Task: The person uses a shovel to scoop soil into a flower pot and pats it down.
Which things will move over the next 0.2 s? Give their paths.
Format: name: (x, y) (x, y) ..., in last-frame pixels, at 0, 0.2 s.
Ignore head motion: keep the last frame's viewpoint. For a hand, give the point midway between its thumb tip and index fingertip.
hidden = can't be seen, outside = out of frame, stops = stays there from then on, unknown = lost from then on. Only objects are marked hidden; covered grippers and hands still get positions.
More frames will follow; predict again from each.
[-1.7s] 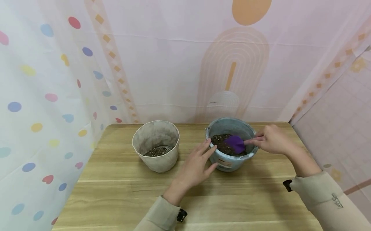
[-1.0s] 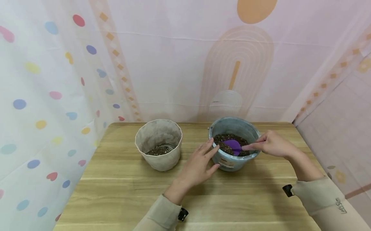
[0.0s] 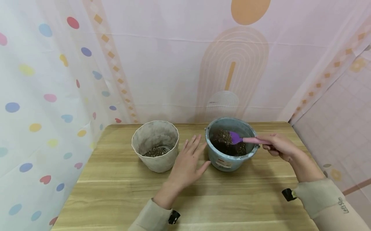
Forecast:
left hand: (200, 152) (192, 150)

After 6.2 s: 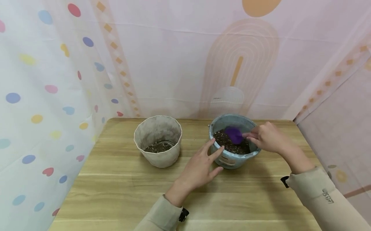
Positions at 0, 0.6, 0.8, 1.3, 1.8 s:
purple shovel with pink handle: (239, 135) (238, 143) (239, 143) (241, 140) (243, 133)
left hand: (215, 156) (214, 156) (214, 157) (214, 158) (204, 151)
right hand: (239, 140) (235, 142) (236, 141) (242, 139) (250, 137)

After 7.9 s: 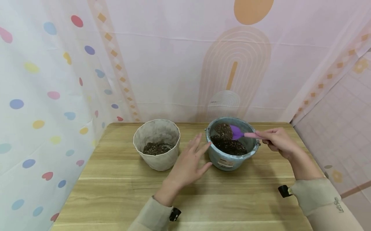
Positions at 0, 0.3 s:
purple shovel with pink handle: (241, 133) (231, 129)
left hand: (202, 152) (187, 150)
right hand: (246, 137) (234, 131)

